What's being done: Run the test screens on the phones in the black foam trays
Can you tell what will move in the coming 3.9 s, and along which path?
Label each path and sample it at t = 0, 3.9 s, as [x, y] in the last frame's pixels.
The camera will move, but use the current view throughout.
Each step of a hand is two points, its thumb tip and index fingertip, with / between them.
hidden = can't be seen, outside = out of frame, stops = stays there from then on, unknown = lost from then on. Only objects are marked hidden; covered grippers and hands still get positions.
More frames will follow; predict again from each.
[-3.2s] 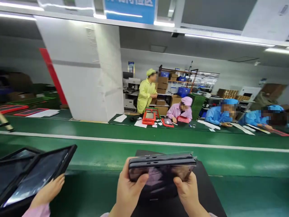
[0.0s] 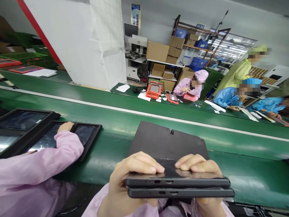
stack of two dark gray tablets: [176, 181] [155, 165]
left hand: [160, 213]/[156, 171] [111, 184]/[115, 163]
right hand: [202, 204]/[193, 170] [188, 158]/[187, 148]

